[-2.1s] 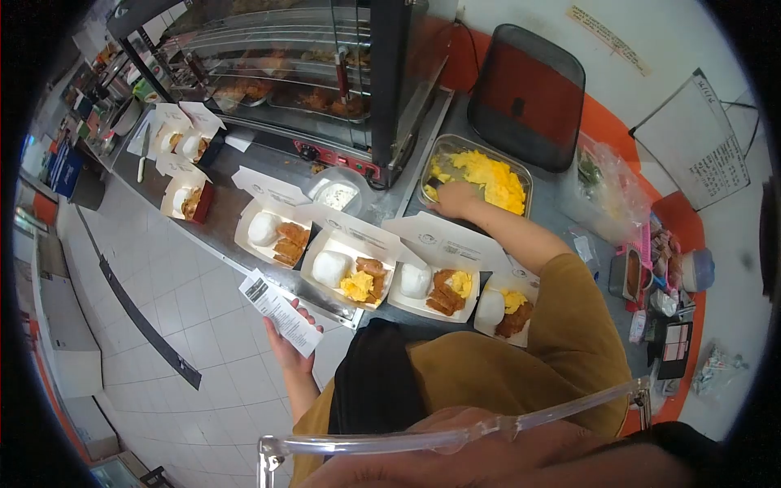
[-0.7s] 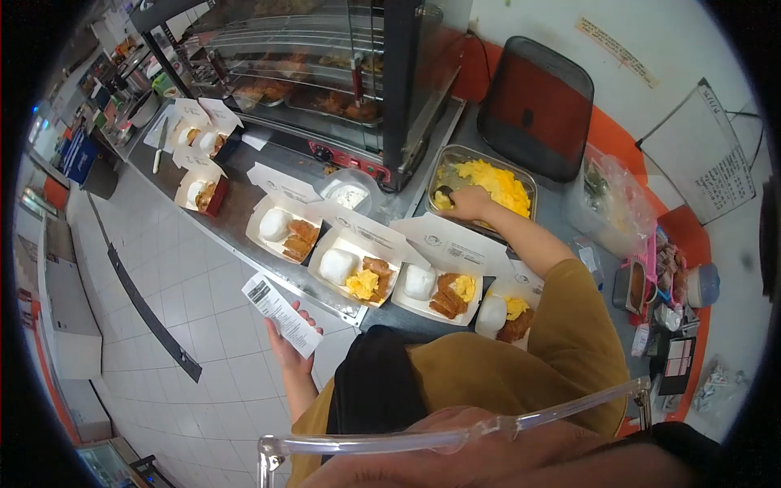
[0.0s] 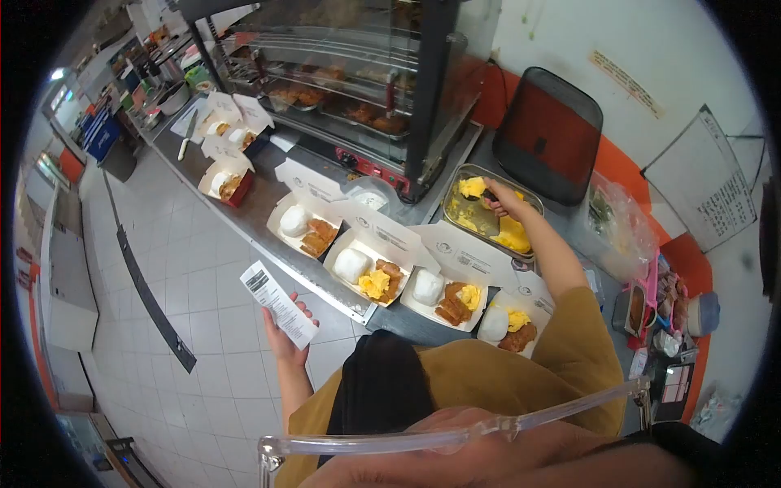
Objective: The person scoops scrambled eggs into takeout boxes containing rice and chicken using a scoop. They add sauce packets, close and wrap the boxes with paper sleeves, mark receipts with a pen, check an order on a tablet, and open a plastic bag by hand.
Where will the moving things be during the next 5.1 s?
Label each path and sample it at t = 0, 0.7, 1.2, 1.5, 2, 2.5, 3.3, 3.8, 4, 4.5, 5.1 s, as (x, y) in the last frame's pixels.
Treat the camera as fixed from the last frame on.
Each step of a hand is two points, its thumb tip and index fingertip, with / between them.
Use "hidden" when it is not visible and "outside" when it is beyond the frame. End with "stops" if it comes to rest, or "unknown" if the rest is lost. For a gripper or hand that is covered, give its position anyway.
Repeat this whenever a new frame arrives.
black scoop: (480, 190) (327, 236) (395, 194) (493, 201) (502, 204) stops
white paper receipt: (279, 304) (250, 320) (263, 278) (330, 249) (404, 246) (405, 253) (449, 264) (370, 294) (335, 283) (274, 206) (334, 248)
clear packets of green seaweed: hidden hidden hidden hidden hidden (594, 210) (490, 306) (398, 333) (380, 326) (403, 305) (411, 333)
left hand: (261, 309)/(294, 295) (237, 325)/(264, 310) (246, 280)/(279, 273) (310, 245)/(350, 250) (382, 245)/(424, 246) (390, 252)/(422, 252) (459, 305)/(457, 286) (384, 334)/(382, 309) (354, 320)/(356, 306) (282, 227)/(294, 228) (337, 261)/(351, 268)
right hand: (485, 179)/(488, 202) (335, 243)/(335, 239) (396, 212)/(388, 217) (504, 203)/(499, 207) (595, 221)/(598, 206) (600, 210)/(603, 210) (514, 298)/(523, 291) (400, 334)/(398, 315) (375, 330)/(380, 310) (399, 307)/(408, 290) (401, 329)/(405, 321)

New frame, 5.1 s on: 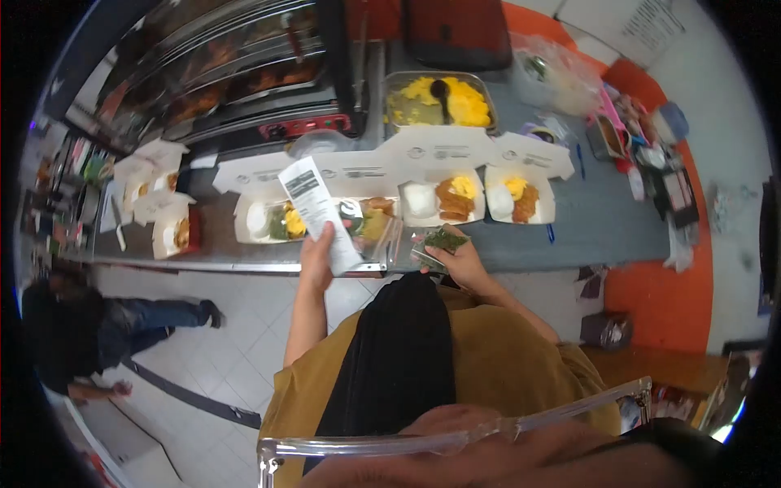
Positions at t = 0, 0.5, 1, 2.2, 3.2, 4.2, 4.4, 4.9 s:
white paper receipt: (318, 212) (334, 208) (419, 184) (619, 161) (611, 200) (662, 216) (627, 174) (590, 174)
clear packets of green seaweed: (439, 245) (474, 234) (528, 215) hidden hidden (507, 194) stops
left hand: (329, 222)/(345, 221) (343, 215)/(342, 202) (397, 173)/(452, 188) (612, 154)/(626, 162) (601, 194)/(620, 199) (681, 237)/(671, 259) (647, 190)/(626, 162) (594, 175)/(593, 188)
right hand: (428, 247)/(427, 238) (479, 230)/(483, 217) (532, 215)/(532, 210) (614, 187)/(611, 182) (557, 231)/(559, 224) (568, 205)/(560, 197) (622, 191)/(614, 179) (630, 112)/(630, 108)

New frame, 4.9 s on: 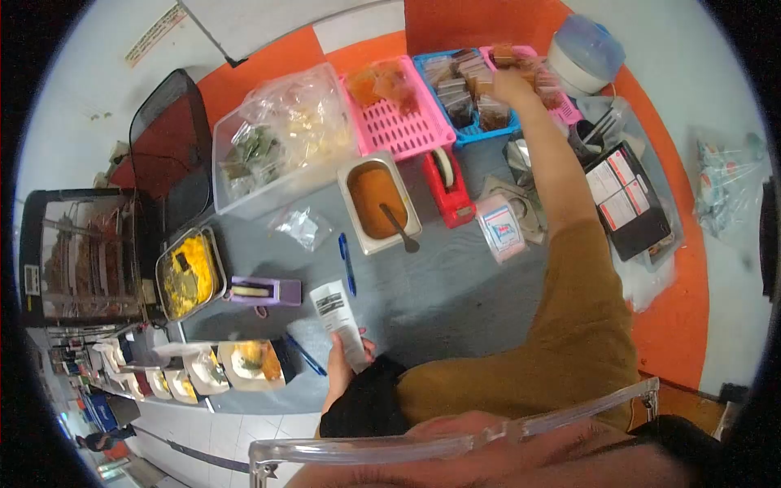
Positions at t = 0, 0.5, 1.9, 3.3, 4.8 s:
white paper receipt: (339, 321) (331, 312) (232, 434) (192, 426) (201, 441)
brown sauce packets: (494, 112) (502, 112) (266, 449) (218, 431) (220, 441)
left hand: (329, 335)/(362, 332) (336, 329)/(354, 323) (238, 448)/(259, 434) (202, 430)/(207, 425) (203, 445)/(210, 435)
right hand: (491, 93)/(496, 83) (514, 107)/(512, 100) (249, 453)/(240, 440) (188, 419)/(183, 407) (203, 442)/(206, 438)

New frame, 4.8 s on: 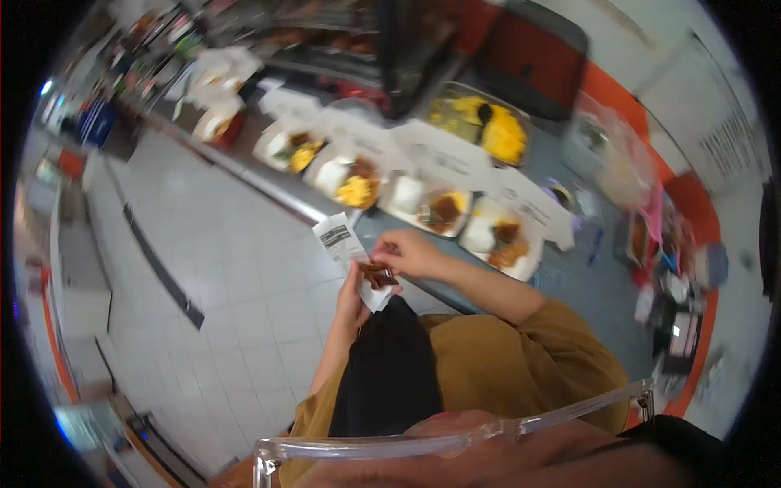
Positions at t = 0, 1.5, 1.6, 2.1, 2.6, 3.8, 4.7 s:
white paper receipt: (349, 254) (584, 302) (583, 300) (583, 292) hidden (581, 295) (580, 298)
blue pen: (596, 245) (583, 262) (592, 273) (573, 311) (582, 311) (574, 327) (580, 323)
left hand: (353, 261)/(381, 258) (559, 322)/(567, 301) (558, 323)/(565, 299) (560, 318)/(562, 292) unknown
right hand: (377, 258)/(379, 257) (588, 284)/(591, 277) (585, 299)/(581, 292) (565, 304)/(568, 299) (573, 301)/(577, 296) (571, 317)/(577, 316) (572, 312)/(577, 312)

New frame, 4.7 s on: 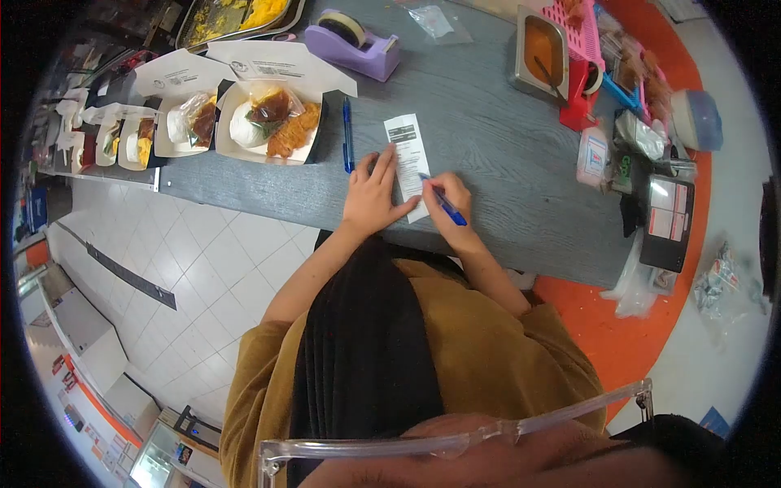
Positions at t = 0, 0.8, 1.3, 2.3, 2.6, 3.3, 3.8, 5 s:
white paper receipt: (410, 165) (427, 160) (440, 157) stops
orange-lidded takeout box: (270, 123) (270, 123) (335, 162) (350, 168) (348, 166) (358, 166) (361, 168) (362, 188)
blue pen: (444, 203) (426, 164) hidden hidden hidden (450, 163) stops
left hand: (412, 197)/(394, 156) (377, 196)/(371, 163) (359, 214)/(346, 192) (284, 169)/(291, 176) (290, 181)/(292, 184) (291, 164)/(291, 170) (301, 174)/(301, 176) (341, 226)/(303, 177)
right hand: (426, 185)/(435, 185) (435, 172)/(419, 156) (383, 124)/(379, 98) (393, 136)/(388, 125) (396, 136)/(391, 122) (330, 201)/(309, 186) (333, 201)/(315, 182) (404, 209)/(413, 143)

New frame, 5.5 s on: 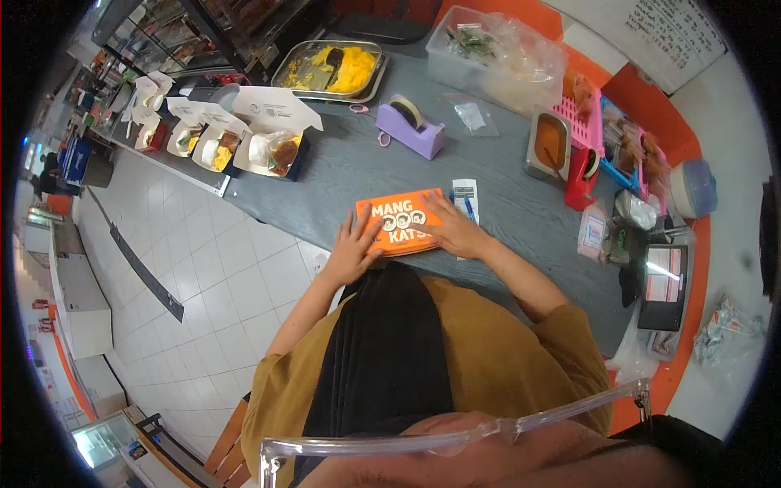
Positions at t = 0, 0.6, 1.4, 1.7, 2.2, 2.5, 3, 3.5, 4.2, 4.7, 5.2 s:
orange-lidded takeout box: (400, 223) (392, 199) (415, 191) (502, 243) (563, 270) stops
orange-lidded takeout box: (272, 151) (272, 151) (272, 151) (272, 151) (306, 179) (381, 233) (388, 242) (393, 230) (395, 232) (397, 234) (395, 222)
left hand: (384, 256)/(382, 220) (410, 227)/(408, 190) (421, 226)/(403, 190) (416, 226)/(402, 187) (354, 221)/(341, 195) (347, 221)/(331, 204) (350, 270)/(337, 244) (346, 227)/(342, 204) (366, 252)/(345, 216) (381, 271)/(376, 223) (379, 257)/(374, 225)
right hand: (430, 237)/(413, 221) (446, 133)/(440, 137) (429, 206)/(463, 176) (516, 248)/(524, 222) (518, 220)/(526, 205) (424, 192)/(437, 155) (431, 242)/(430, 209) (432, 206)/(425, 190) (431, 249)/(436, 204) (427, 261)/(420, 212) (425, 244)/(408, 229)

